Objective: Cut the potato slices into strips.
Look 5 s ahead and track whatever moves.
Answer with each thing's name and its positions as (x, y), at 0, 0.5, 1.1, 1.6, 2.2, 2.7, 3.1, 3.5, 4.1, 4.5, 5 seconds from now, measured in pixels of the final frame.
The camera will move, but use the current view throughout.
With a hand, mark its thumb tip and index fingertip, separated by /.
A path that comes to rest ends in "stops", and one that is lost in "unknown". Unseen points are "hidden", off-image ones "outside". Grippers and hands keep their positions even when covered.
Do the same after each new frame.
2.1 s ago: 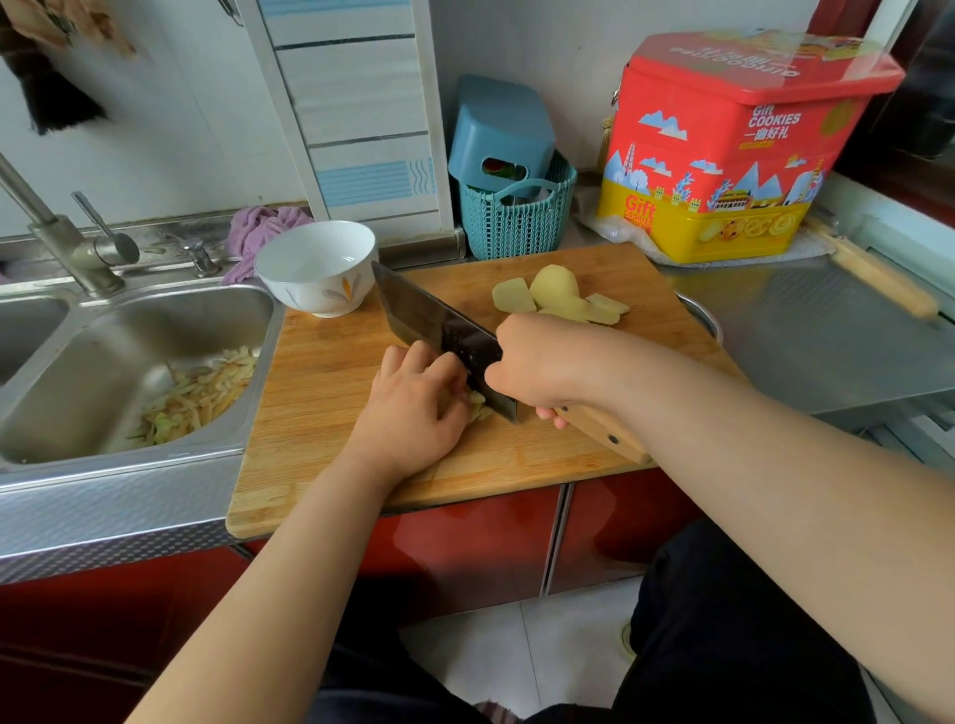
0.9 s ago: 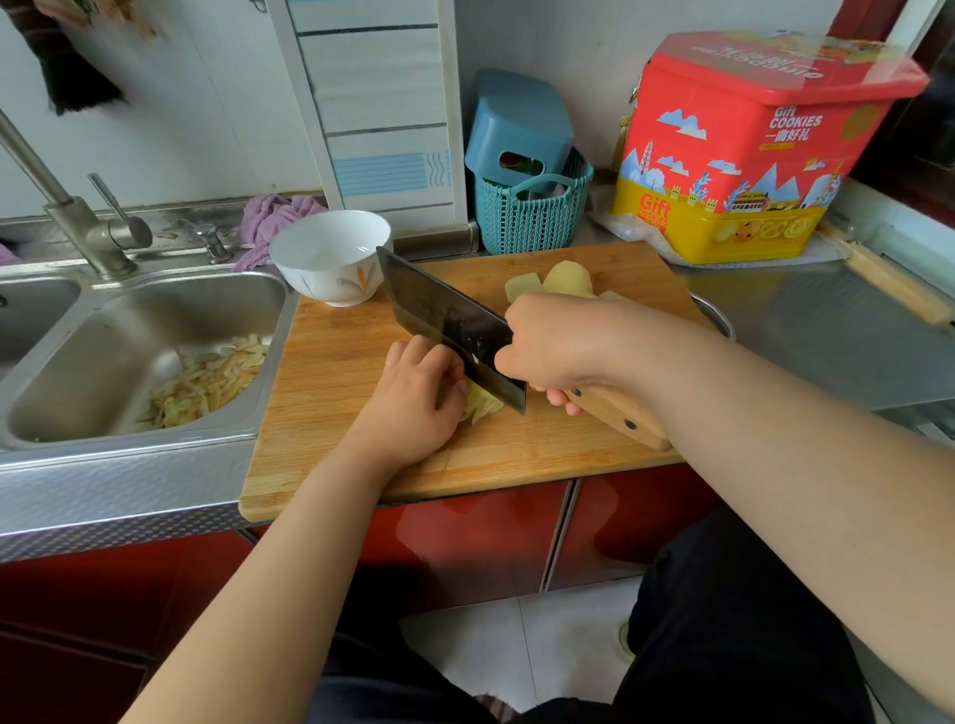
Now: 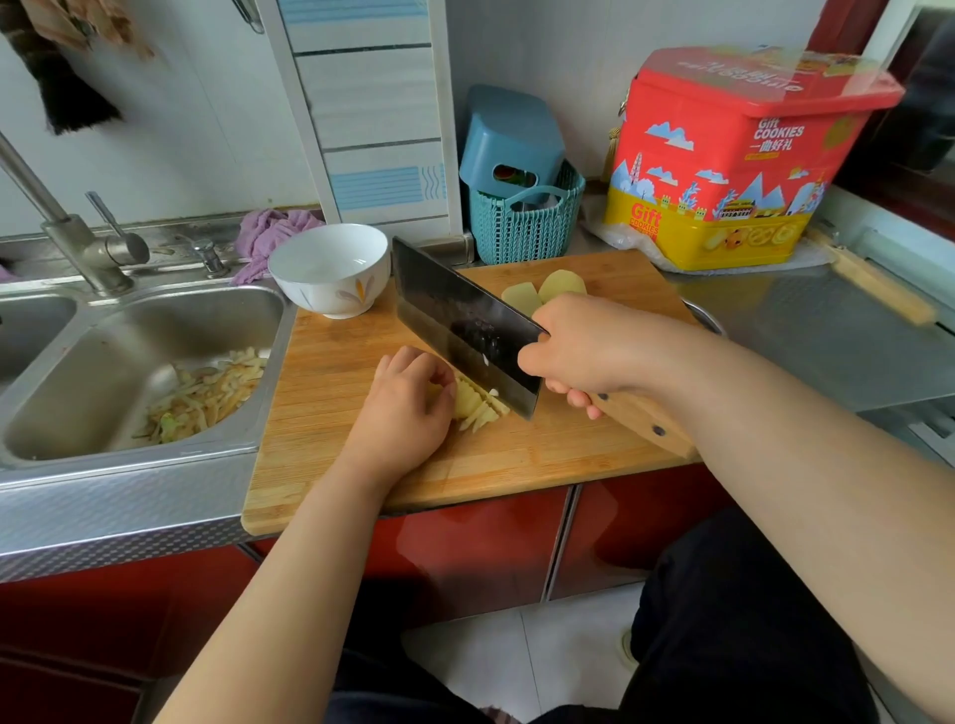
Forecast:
cleaver with wooden handle: (485, 333) (473, 350) (480, 348) (464, 342) (478, 329) (464, 356) (457, 365) (470, 352) (454, 355) (451, 369) (471, 338)
pile of chopped potato: (473, 403) (471, 409) (458, 402) (457, 404) (462, 400) (453, 405) (451, 407) (451, 405) (447, 408) (442, 407) (444, 399)
left hand: (451, 385)/(451, 384) (448, 387)/(450, 387) (436, 386)/(425, 374) (429, 384)/(424, 376) (426, 382)/(431, 372) (420, 384)/(420, 384) (419, 387)/(417, 388) (422, 384)/(419, 385) (416, 390)/(416, 384) (416, 392)/(416, 385) (401, 378)/(405, 380)
right hand: (527, 355)/(543, 377) (513, 370)/(526, 387) (524, 371)/(533, 378) (510, 361)/(524, 376) (519, 348)/(527, 366) (499, 373)/(517, 386) (492, 387)/(506, 396) (506, 370)/(515, 367) (490, 372)/(500, 379) (488, 389)/(505, 397) (512, 353)/(515, 357)

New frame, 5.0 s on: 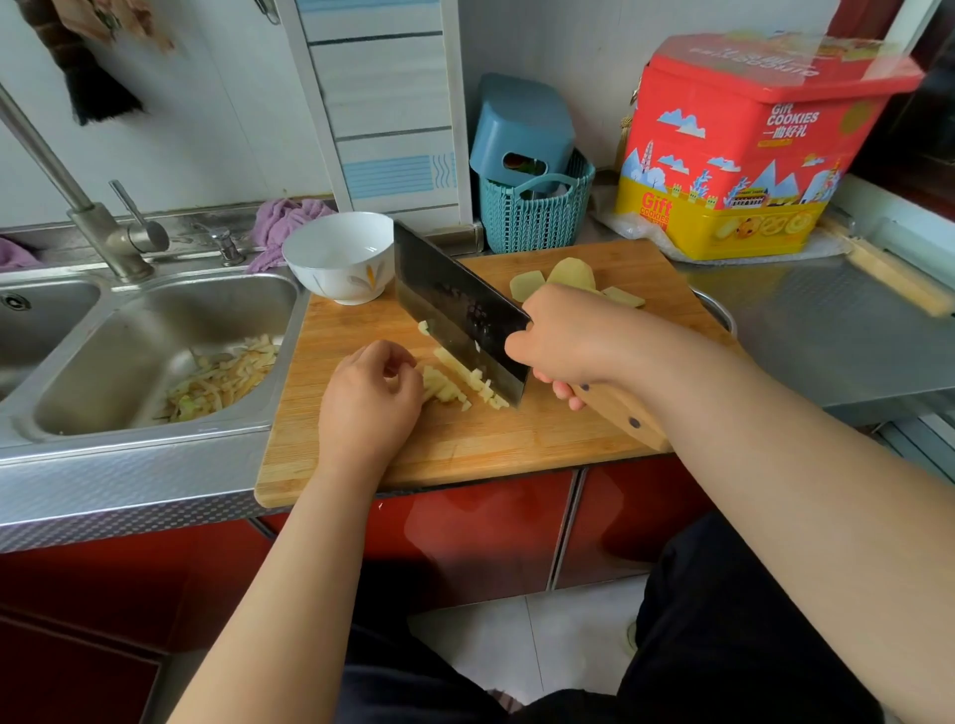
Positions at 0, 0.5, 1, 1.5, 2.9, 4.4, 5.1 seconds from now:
cleaver with wooden handle: (477, 321) (458, 343) (445, 355) (447, 334) (507, 298) (554, 273) (474, 345)
pile of chopped potato: (451, 382) (438, 385) (433, 398) (432, 390) (493, 388) (475, 371) (460, 406)
left hand: (409, 360)/(413, 362) (399, 365)/(407, 365) (400, 366)/(406, 363) (395, 390)/(398, 391) (470, 363)/(480, 303) (385, 298)/(391, 281) (272, 327)/(277, 303)
right hand: (517, 335)/(521, 340) (498, 358)/(513, 370) (482, 378)/(499, 380) (485, 352)/(500, 363) (536, 327)/(532, 336) (607, 304)/(615, 310) (533, 339)/(558, 345)

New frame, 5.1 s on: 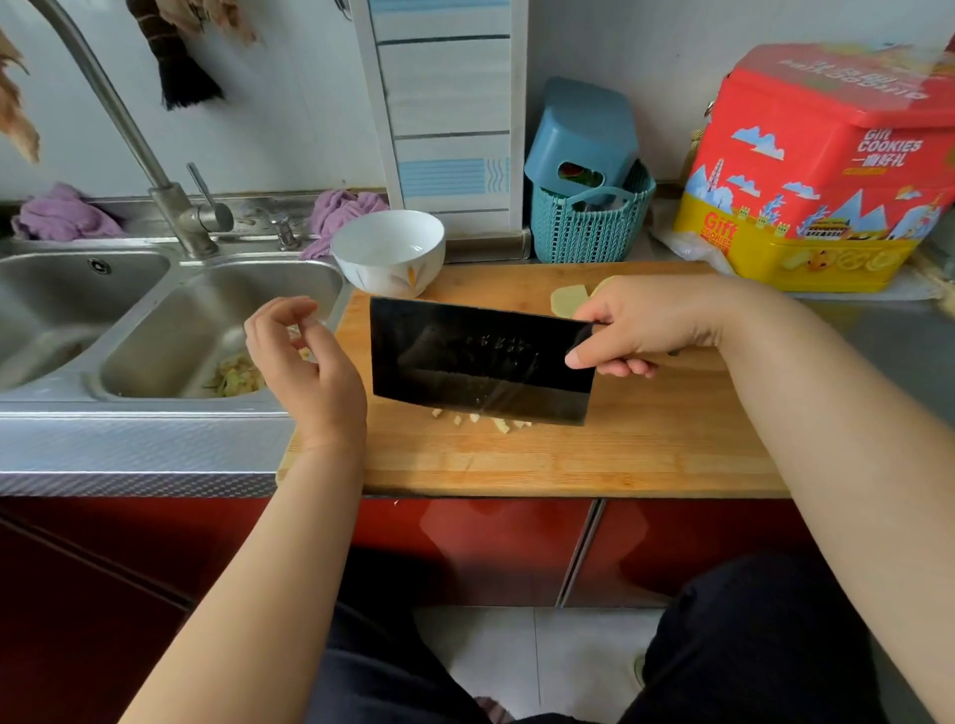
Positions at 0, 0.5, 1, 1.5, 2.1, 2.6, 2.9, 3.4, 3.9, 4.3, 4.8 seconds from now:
cleaver with wooden handle: (500, 361) (520, 305) (532, 284) (510, 387) (505, 328) (504, 289) (522, 283) (556, 331) (573, 350) (587, 347) (658, 304)
pile of chopped potato: (480, 419) (511, 389) (511, 389) hidden hidden (492, 328) (531, 308) stops
left hand: (307, 322)/(315, 299) (488, 379)/(475, 378) (475, 362)/(465, 367) (311, 319)/(321, 309) (325, 317)/(344, 296) (332, 314)/(355, 298) (317, 313)/(332, 296) (499, 293)/(501, 240) (556, 324)/(568, 292) (506, 304)/(498, 274) (463, 286)/(485, 252)
right hand: (562, 363)/(586, 372) (579, 323)/(596, 334) (589, 308)/(605, 316) (578, 388)/(586, 390) (558, 324)/(569, 321) (551, 287)/(553, 274) (571, 294)/(576, 260) (570, 364)/(587, 329) (566, 378)/(585, 345) (614, 382)/(634, 349) (691, 352)/(718, 338)

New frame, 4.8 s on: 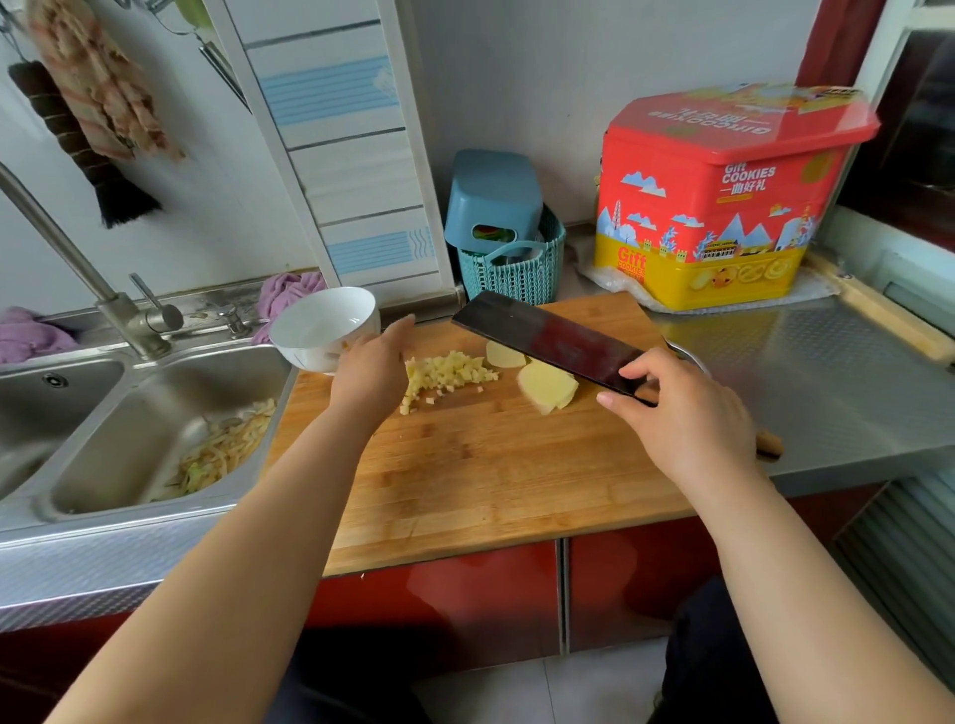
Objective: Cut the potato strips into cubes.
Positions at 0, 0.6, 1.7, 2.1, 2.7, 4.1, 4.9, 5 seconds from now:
cleaver with wooden handle: (564, 346) (645, 313) (673, 309) (669, 308) (670, 308) (645, 313) (629, 322) (621, 320)
potato slice: (504, 355) (512, 349) (510, 347) (523, 287) (553, 373) hidden hidden hidden
stack of potato slices: (546, 387) (546, 387) (546, 387) (546, 387) (549, 386) (479, 442) (475, 453) (476, 451)
left hand: (394, 352)/(412, 318) (525, 351)/(511, 321) (529, 369)/(512, 326) (518, 284)/(513, 284) (558, 409)/(569, 343) (476, 453)/(484, 414) (451, 421)/(487, 411) (453, 423)/(488, 404)
right hand: (600, 387)/(624, 369) (666, 374)/(682, 340) (689, 367)/(705, 339) (691, 367)/(712, 336) (692, 367)/(713, 336) (662, 370)/(678, 340) (649, 380)/(661, 344) (647, 382)/(659, 345)

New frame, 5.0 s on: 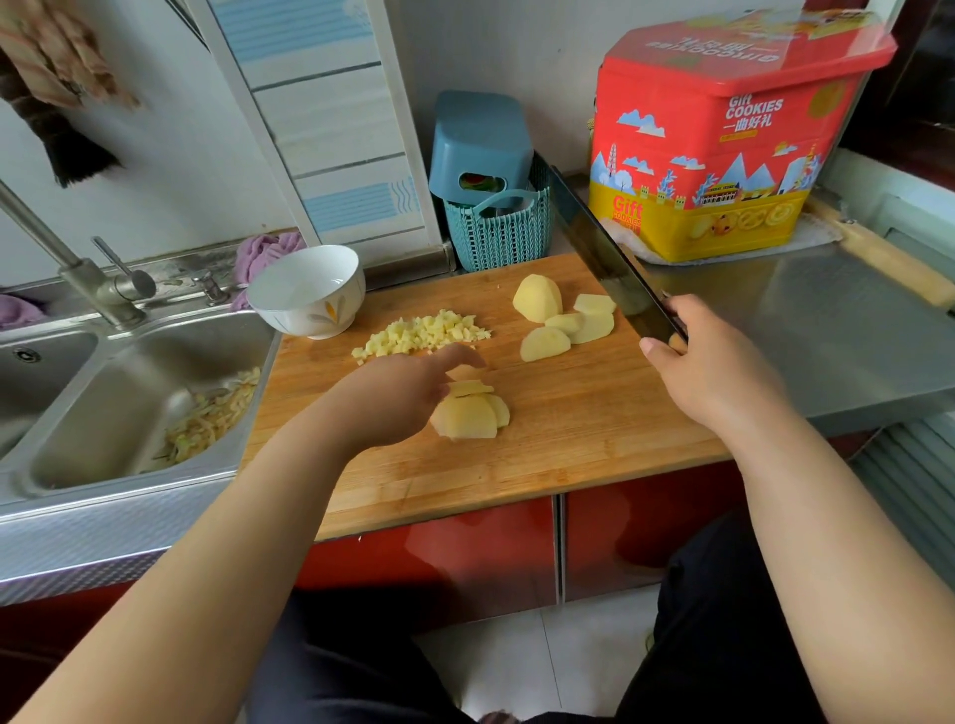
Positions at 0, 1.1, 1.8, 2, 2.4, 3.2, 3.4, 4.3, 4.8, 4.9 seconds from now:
cleaver with wooden handle: (619, 269) (617, 273) (614, 285) (612, 284) (614, 285) (611, 287) (624, 267) (622, 272) (569, 283) (574, 279)
stack of potato slices: (470, 411) (470, 411) (479, 408) (482, 409) (476, 411) (476, 418) (479, 412) (496, 414) (480, 413) (472, 407)
left hand: (446, 383)/(481, 362) (438, 348)/(447, 338) (486, 435)/(496, 372) (489, 432)/(500, 375) (471, 416)/(479, 365) (511, 426)/(498, 378) (497, 437)/(462, 369) (491, 441)/(523, 382) (490, 434)/(497, 373) (484, 421)/(484, 363)
right hand: (646, 333)/(658, 295) (640, 339)/(656, 300) (635, 345)/(651, 310) (635, 346)/(648, 313) (634, 346)/(648, 311) (633, 344)/(646, 308) (649, 329)/(659, 310) (640, 347)/(647, 347) (586, 347)/(591, 351) (592, 345)/(600, 352)

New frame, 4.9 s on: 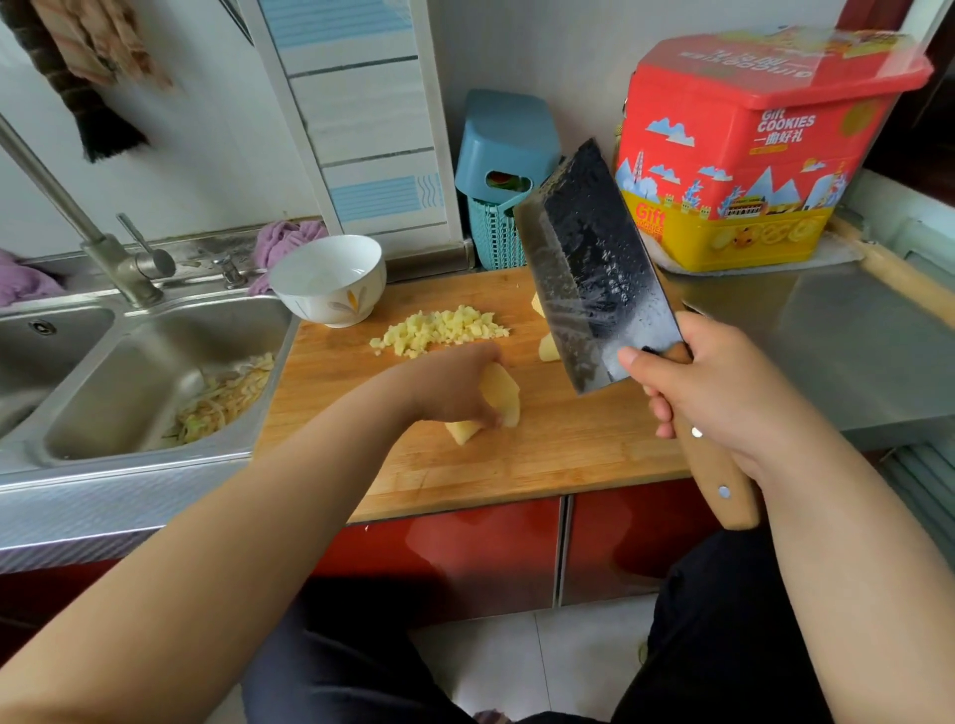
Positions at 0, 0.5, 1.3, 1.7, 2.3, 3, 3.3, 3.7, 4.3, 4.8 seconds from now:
cleaver with wooden handle: (604, 281) (558, 354) (546, 366) (541, 361) (513, 379) (496, 368) (499, 367) (498, 366) (481, 359) (477, 361)
stack of potato slices: (491, 403) (450, 409) (456, 425) (458, 418) (463, 417) (468, 417) (468, 420) (473, 413) (482, 419) (480, 421)
left hand: (502, 417)/(503, 360) (458, 442)/(441, 369) (441, 468)/(482, 397) (452, 454)/(473, 395) (447, 441)/(459, 381) (484, 437)/(462, 397) (458, 442)/(477, 400) (485, 427)/(460, 414) (470, 406)/(470, 402) (467, 403)/(469, 399)
right hand: (618, 347)/(626, 354) (586, 393)/(606, 405) (574, 400)/(584, 405) (567, 393)/(578, 397) (537, 411)/(534, 384) (537, 396)/(545, 392) (547, 395)/(561, 402) (547, 395)/(553, 393) (535, 379)/(547, 390) (530, 382)/(548, 392)

